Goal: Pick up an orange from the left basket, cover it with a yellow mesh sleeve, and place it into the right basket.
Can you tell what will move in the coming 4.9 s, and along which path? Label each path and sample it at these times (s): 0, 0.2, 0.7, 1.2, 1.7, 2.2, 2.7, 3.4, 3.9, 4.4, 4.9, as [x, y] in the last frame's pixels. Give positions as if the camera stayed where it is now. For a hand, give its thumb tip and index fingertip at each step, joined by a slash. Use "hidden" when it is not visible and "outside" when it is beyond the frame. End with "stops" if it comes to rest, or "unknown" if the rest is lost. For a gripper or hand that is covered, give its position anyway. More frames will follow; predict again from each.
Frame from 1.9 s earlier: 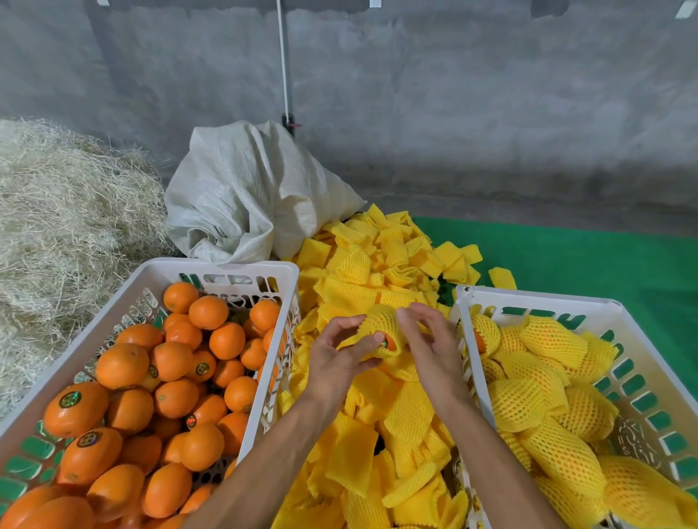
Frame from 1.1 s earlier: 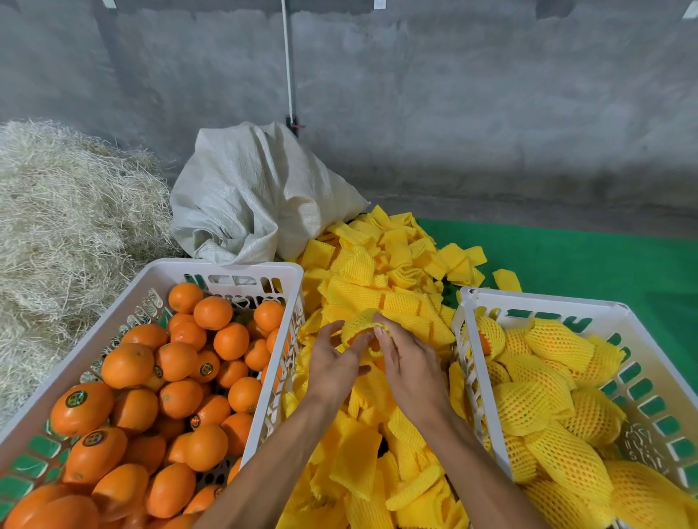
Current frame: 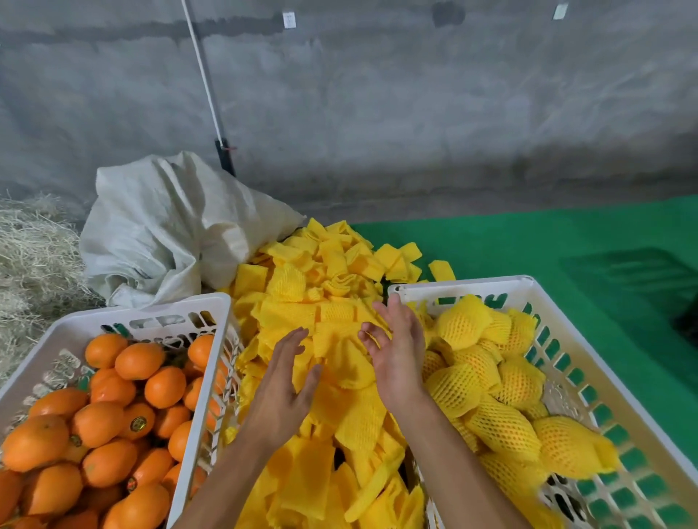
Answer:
orange: [183, 440] [183, 440] [181, 441] [178, 442] [175, 444] [166, 356] [259, 355] [276, 365] [294, 386] [292, 381] [283, 370]
yellow mesh sleeve: hidden hidden hidden [298, 377] [293, 382] [288, 369] [294, 334] [326, 345] [310, 351] [314, 354] [320, 365]
left hand: [321, 365]/[312, 328] [316, 364]/[314, 333] [220, 370]/[225, 350] [214, 447]/[207, 419] [213, 439]/[188, 417] [203, 354]/[164, 321] [285, 350]/[261, 327] [295, 359]/[287, 335] [307, 377]/[310, 356] [289, 358]/[304, 366] [296, 370]/[300, 356]
right hand: [390, 299]/[389, 298] [339, 329]/[372, 311] [313, 419]/[322, 379] [296, 387]/[309, 367] [293, 393]/[308, 369] [283, 372]/[297, 333] [293, 354]/[301, 331] [324, 349]/[336, 346] [312, 386]/[318, 358] [329, 358]/[323, 345] [325, 367]/[315, 366]

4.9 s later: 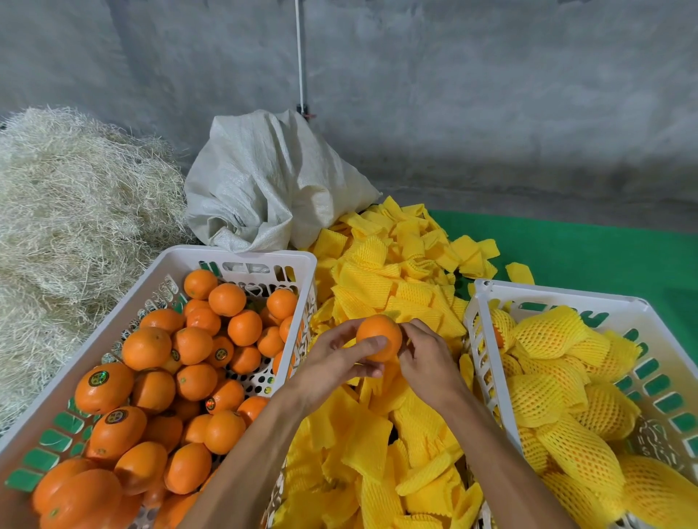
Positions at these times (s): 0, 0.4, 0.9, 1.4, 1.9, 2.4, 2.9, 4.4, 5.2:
orange: [378, 338] [376, 339] [370, 332] [355, 330] [358, 333] [370, 336] [356, 333] [372, 334] [366, 334]
yellow mesh sleeve: [401, 341] [399, 341] [395, 331] [373, 323] [370, 317] [376, 318] [369, 318] [367, 318] [360, 323]
left hand: [386, 341]/[384, 329] [378, 331]/[381, 346] [380, 322]/[367, 334] [357, 313]/[358, 322] [382, 336]/[361, 307] [385, 342]/[367, 307] [386, 336]/[363, 312] [389, 339]/[378, 305] [382, 348]/[352, 297]
right hand: [402, 345]/[392, 341] [396, 343]/[386, 344] [396, 329]/[394, 339] [376, 338]/[383, 349] [383, 331]/[389, 320] [392, 334]/[388, 315] [386, 325]/[383, 321] [397, 322]/[389, 313] [378, 330]/[372, 311]

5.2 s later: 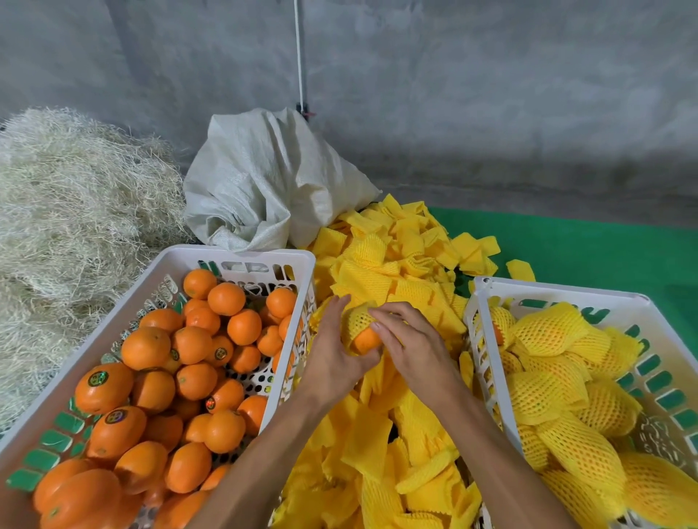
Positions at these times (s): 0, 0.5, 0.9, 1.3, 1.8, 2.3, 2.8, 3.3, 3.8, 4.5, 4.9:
orange: [364, 332] [368, 323] [358, 323] [370, 325] [352, 326] [367, 326] [356, 333] [388, 321] [520, 306] [524, 348] [524, 348]
yellow mesh sleeve: [359, 321] [371, 308] [357, 311] [366, 311] [352, 318] [363, 316] [354, 331] [388, 321] [520, 306] [524, 348] [524, 348]
left hand: [381, 346]/[350, 295] [380, 327]/[362, 291] [373, 333]/[348, 303] [382, 330]/[361, 297] [367, 335]/[340, 302] [382, 334]/[351, 295] [378, 346]/[352, 301] [372, 354]/[390, 293] [482, 338]/[501, 273] [356, 325]/[369, 297] [279, 326]/[283, 302]
right hand: [376, 328]/[370, 309] [406, 308]/[402, 305] [375, 323]/[383, 302] [395, 314]/[395, 303] [364, 333]/[369, 300] [390, 318]/[389, 305] [369, 339]/[358, 318] [368, 337]/[387, 311] [510, 295]/[505, 292] [379, 375]/[398, 336] [401, 363]/[387, 340]

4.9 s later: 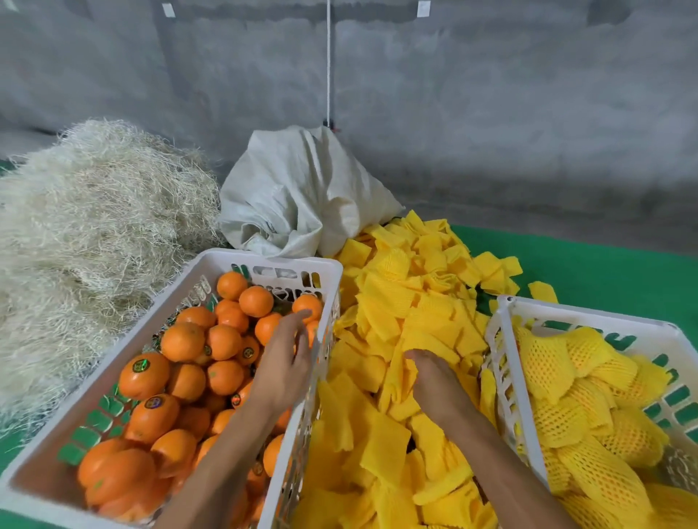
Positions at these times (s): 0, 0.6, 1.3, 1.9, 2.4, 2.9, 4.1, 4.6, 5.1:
orange: hidden [281, 411] [308, 311] [381, 330] [394, 337] [376, 330] [428, 341] [420, 317] [429, 330]
yellow mesh sleeve: hidden [382, 402] [401, 361] [417, 326] [412, 332] [415, 328] [422, 339] [418, 318] [427, 333]
left hand: [308, 329]/[311, 308] [286, 400]/[281, 390] [328, 312]/[302, 289] [399, 333]/[402, 315] [428, 341]/[409, 318] [408, 339]/[381, 302] [394, 339]/[406, 337] [388, 312]/[403, 312] [399, 319]/[416, 321]
right hand: [421, 374]/[407, 352] [378, 391]/[378, 359] [412, 335]/[422, 332] [418, 326]/[414, 319] [413, 343]/[410, 324] [425, 335]/[420, 323] [445, 321]/[437, 323] [444, 317]/[429, 310] [446, 343]/[442, 318]

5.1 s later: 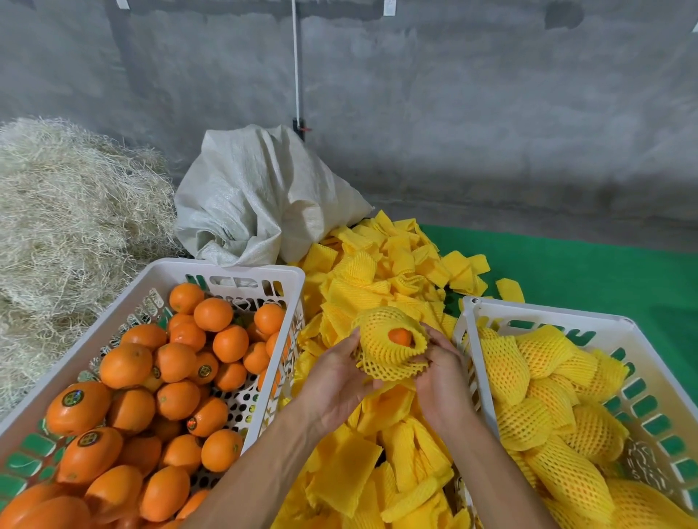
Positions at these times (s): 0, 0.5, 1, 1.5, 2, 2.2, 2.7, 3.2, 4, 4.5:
orange: [393, 339] [395, 347] [375, 336] [488, 319] [679, 507] [679, 507] hidden hidden hidden hidden
yellow mesh sleeve: [388, 344] [393, 343] [375, 335] [493, 320] [692, 508] [692, 508] hidden hidden hidden hidden
orange: [221, 449] [221, 449] [221, 449] [221, 449] [221, 449] [221, 449] [221, 449] [217, 460] [331, 318] [340, 335]
yellow mesh sleeve: hidden hidden hidden hidden hidden hidden [357, 404] [336, 406] [385, 318] [358, 328]
left hand: [362, 329]/[381, 329] [366, 328]/[385, 330] [354, 325]/[362, 327] [426, 345]/[439, 332] [419, 344]/[436, 345] [360, 347]/[372, 346] [253, 372]/[260, 362] [220, 444]/[229, 420] [327, 312]/[316, 290] [336, 310]/[356, 319]
right hand: [412, 351]/[407, 325] [419, 330]/[409, 328] [366, 350]/[389, 314] [513, 332]/[449, 310] [435, 320]/[433, 318] [367, 368]/[375, 348] [331, 488]/[329, 404] [332, 384]/[346, 372] [387, 333]/[396, 316] [360, 345]/[364, 321]

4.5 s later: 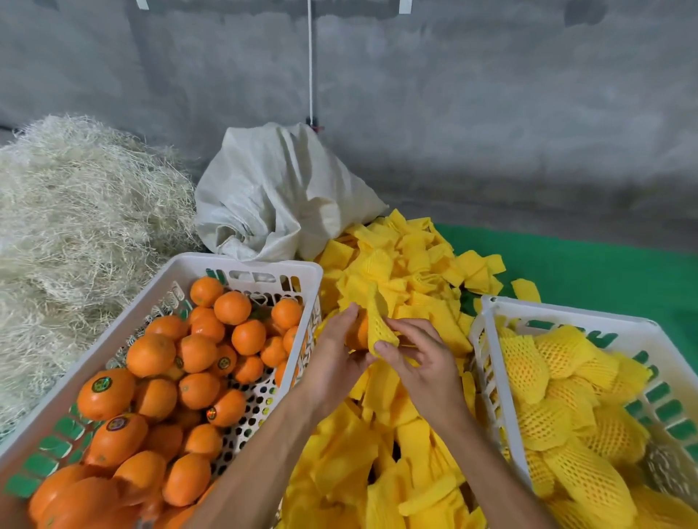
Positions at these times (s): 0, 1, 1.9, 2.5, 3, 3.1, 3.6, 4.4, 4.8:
orange: [362, 330] [362, 338] [376, 335] [388, 346] [383, 349] [387, 344] [410, 345] [399, 342] [398, 344]
yellow mesh sleeve: [378, 324] [397, 335] [387, 346] [392, 347] [384, 344] [388, 340] [410, 344] [398, 340] [397, 343]
left hand: [357, 306]/[376, 316] [410, 351]/[371, 311] [416, 361]/[376, 307] [398, 360]/[396, 313] [355, 340]/[369, 325] [357, 339]/[374, 335] [385, 338]/[396, 327] [377, 332]/[391, 333] [382, 332]/[393, 324]
right hand: [382, 340]/[385, 317] [398, 349]/[408, 347] [394, 360]/[391, 326] [398, 357]/[397, 353] [398, 343]/[393, 336] [407, 338]/[397, 332] [434, 328]/[416, 321] [422, 332]/[414, 314] [418, 333]/[406, 319]

